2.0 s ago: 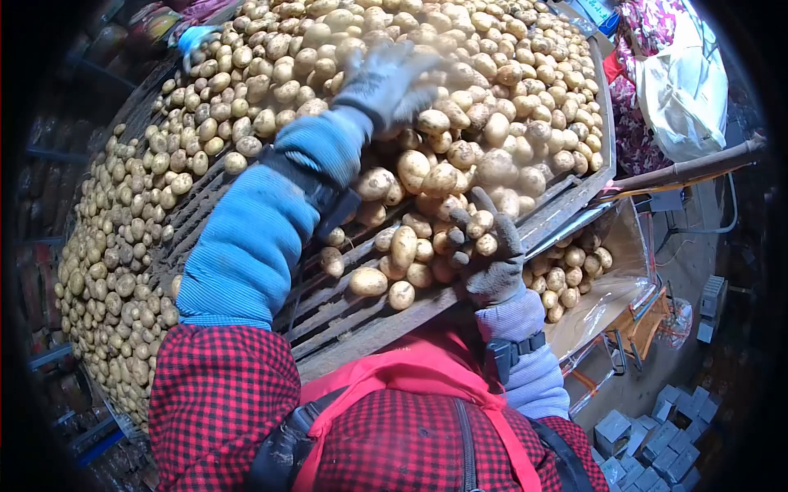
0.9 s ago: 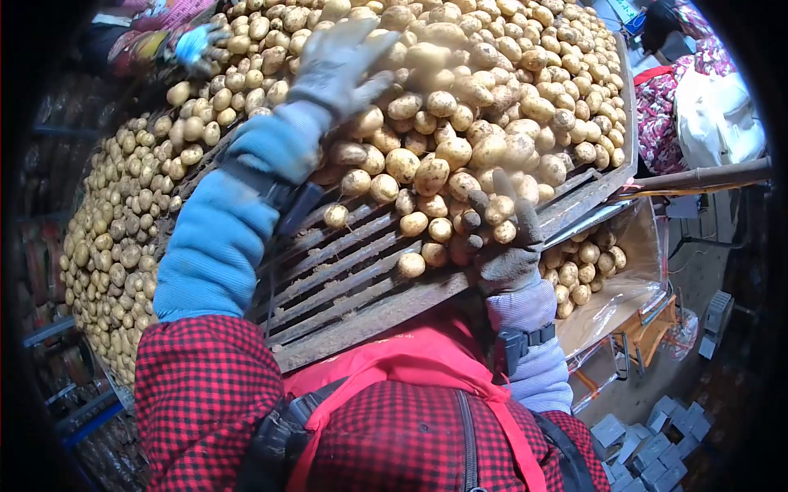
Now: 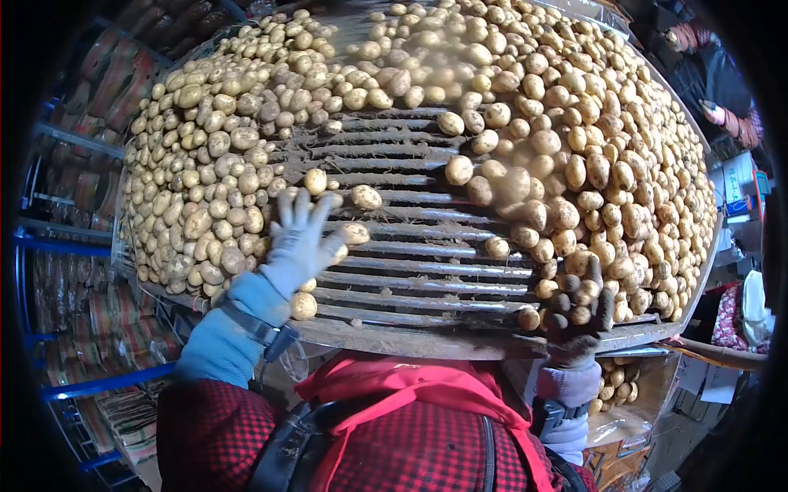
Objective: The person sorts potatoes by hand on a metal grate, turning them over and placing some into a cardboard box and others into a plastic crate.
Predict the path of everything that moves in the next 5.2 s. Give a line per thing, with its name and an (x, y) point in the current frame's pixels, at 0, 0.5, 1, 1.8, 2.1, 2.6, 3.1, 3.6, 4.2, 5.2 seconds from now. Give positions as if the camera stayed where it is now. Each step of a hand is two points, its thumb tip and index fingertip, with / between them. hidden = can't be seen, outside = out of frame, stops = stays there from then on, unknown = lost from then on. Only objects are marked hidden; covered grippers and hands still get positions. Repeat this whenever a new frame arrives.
handful of small potatoes: (582, 303) (483, 281) (487, 266) (453, 270) (446, 268) (458, 269) (464, 264) (468, 263) (453, 266) (469, 265)
left hand: (346, 235)/(327, 198) (329, 186)/(330, 157) (366, 178)/(377, 167) (336, 258)/(323, 227) (332, 256)/(332, 231) (394, 237)/(399, 192) (271, 297)/(246, 268) (322, 232)/(327, 206) (348, 229)/(346, 213) (351, 274)/(337, 237)
right hand: (611, 289)/(589, 259) (512, 260)/(481, 234) (518, 248)/(485, 225) (476, 251)/(452, 231) (479, 249)/(450, 222) (484, 251)/(456, 226) (486, 242)/(453, 226) (491, 240)/(460, 223) (484, 248)/(455, 229) (475, 265)/(473, 226)

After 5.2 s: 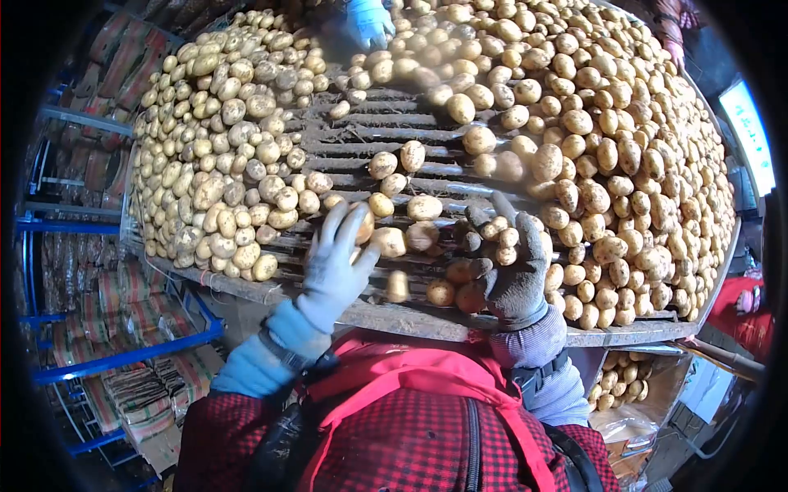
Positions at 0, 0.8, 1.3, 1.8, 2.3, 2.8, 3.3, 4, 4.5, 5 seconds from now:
handful of small potatoes: (502, 240) (511, 244) (564, 328) (577, 397) (590, 431) (554, 482) outside outside outside hidden
large potato: (389, 242) (390, 240) (400, 237) (480, 306) (524, 358) (561, 414) (548, 443) outside hidden hidden
left hand: (371, 246)/(357, 206) (401, 260)/(404, 212) (422, 267)/(426, 228) (504, 352)/(523, 304) (557, 398)/(571, 355) (594, 444)/(594, 423) (575, 470)/(569, 458) outside (621, 420)/(643, 408) (594, 384)/(623, 370)
right hand: (509, 241)/(508, 199) (546, 240)/(523, 197) (578, 329)/(576, 283) (588, 404)/(597, 357) (611, 428)/(613, 397) (571, 483)/(575, 461) outside outside/(518, 491) outside/(570, 491) (643, 468)/(648, 461)

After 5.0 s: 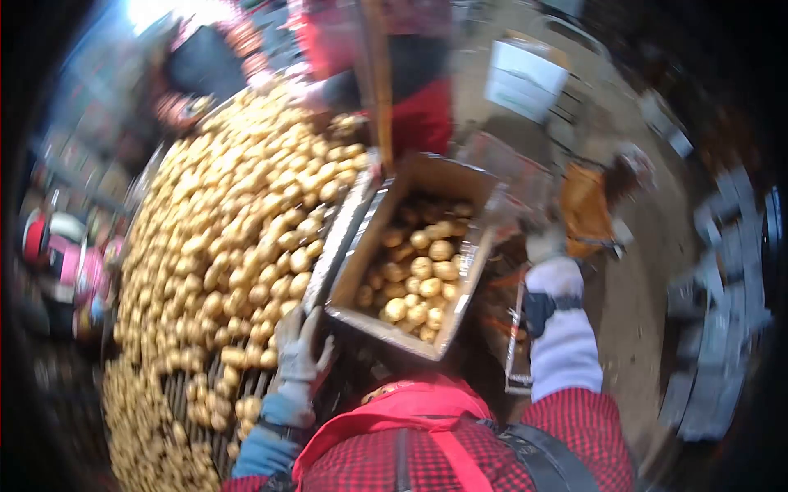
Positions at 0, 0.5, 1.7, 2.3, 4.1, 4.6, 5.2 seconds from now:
left hand: (329, 339)/(315, 309) (325, 348)/(306, 315) (196, 329)/(168, 316) (164, 373)/(155, 356) (249, 339)/(248, 319) (207, 377)/(187, 349) (252, 443)/(224, 412)
right hand: (546, 201)/(542, 192) (375, 237)/(365, 224) (256, 324)/(253, 304) (265, 318)/(260, 299) (559, 439)/(556, 430) (366, 353)/(366, 318) (227, 377)/(226, 364)

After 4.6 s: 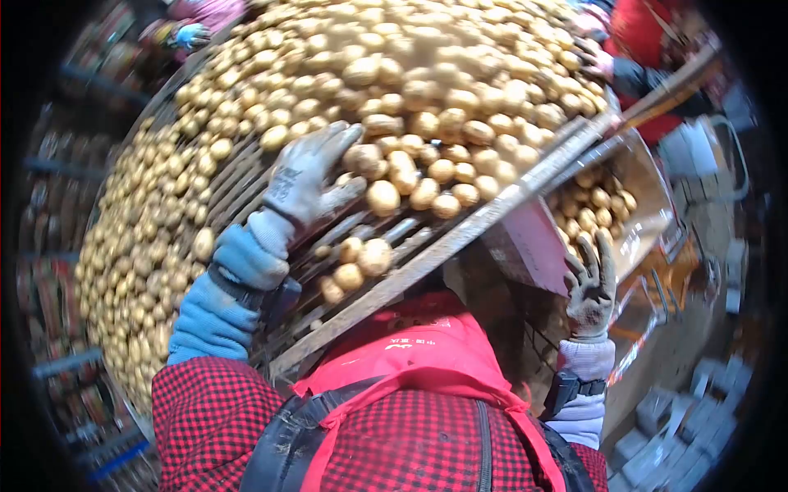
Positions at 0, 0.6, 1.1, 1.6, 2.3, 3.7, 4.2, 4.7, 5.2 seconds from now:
handful of small potatoes: hidden hidden hidden hidden hidden (348, 140) (336, 147) stops
left hand: (361, 184)/(356, 129) (339, 302)/(324, 244) (320, 129)/(295, 86) (355, 208)/(355, 181) (259, 129)/(237, 100) (258, 134)/(258, 123) (290, 126)/(282, 105) (242, 172)/(222, 159) (202, 182)/(195, 167)
right hand: (606, 270)/(599, 236) (415, 200)/(402, 182) (499, 159)/(481, 144) (443, 133)/(424, 126) (328, 140)/(308, 138) (350, 114)/(321, 124) (340, 120)/(318, 122) (333, 126)/(321, 124) (344, 116)/(321, 124)

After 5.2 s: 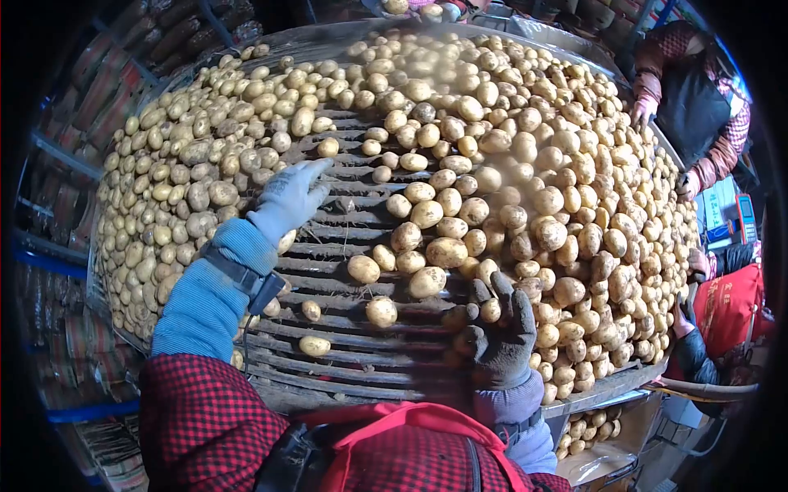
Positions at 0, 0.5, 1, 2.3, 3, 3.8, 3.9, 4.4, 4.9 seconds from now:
handful of small potatoes: (490, 310) (487, 314) (495, 331) (477, 314) stops
pale oval potato: hidden hidden hidden (274, 251) (274, 251) (274, 251) (274, 251) (358, 213) (366, 205)
left hand: (327, 187)/(329, 161) (374, 219)/(379, 193) (353, 226)/(348, 185) (409, 330)/(401, 277) (406, 363)/(406, 316) (279, 298)/(259, 257) (253, 260)/(229, 232) (326, 340)/(320, 304) (263, 289)/(248, 261)
right hand: (523, 295)/(496, 273) (497, 311)/(490, 284) (515, 296)/(486, 270) (515, 292)/(473, 273) (522, 290)/(487, 267) stops

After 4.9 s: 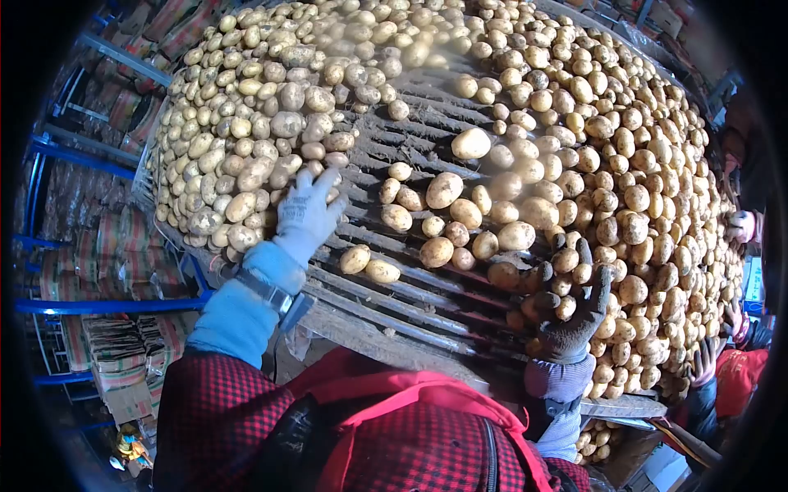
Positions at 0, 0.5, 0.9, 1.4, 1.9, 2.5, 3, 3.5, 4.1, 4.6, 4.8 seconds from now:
handful of small potatoes: (568, 279) (568, 279) (570, 281) (573, 286) (590, 276) (574, 277) (594, 288) (619, 362) (595, 387) (597, 384) (587, 381)
left hand: (342, 200)/(334, 169) (349, 203)/(350, 171) (348, 206)/(353, 176) (383, 197)/(381, 174) (580, 310)/(607, 304) (594, 313)/(625, 305) (602, 257)/(607, 221) (590, 263)/(605, 246) (593, 256)/(600, 247) (596, 260)/(603, 247) (620, 326)/(639, 309)
right hand: (611, 268)/(583, 238) (607, 268)/(578, 238) (612, 276)/(581, 245) (612, 276)/(582, 245) (598, 290)/(591, 254) (592, 272)/(579, 243) (628, 286)/(609, 248) (639, 385)/(643, 344) (620, 396)/(629, 361) (623, 403)/(623, 359) (619, 397)/(619, 353)

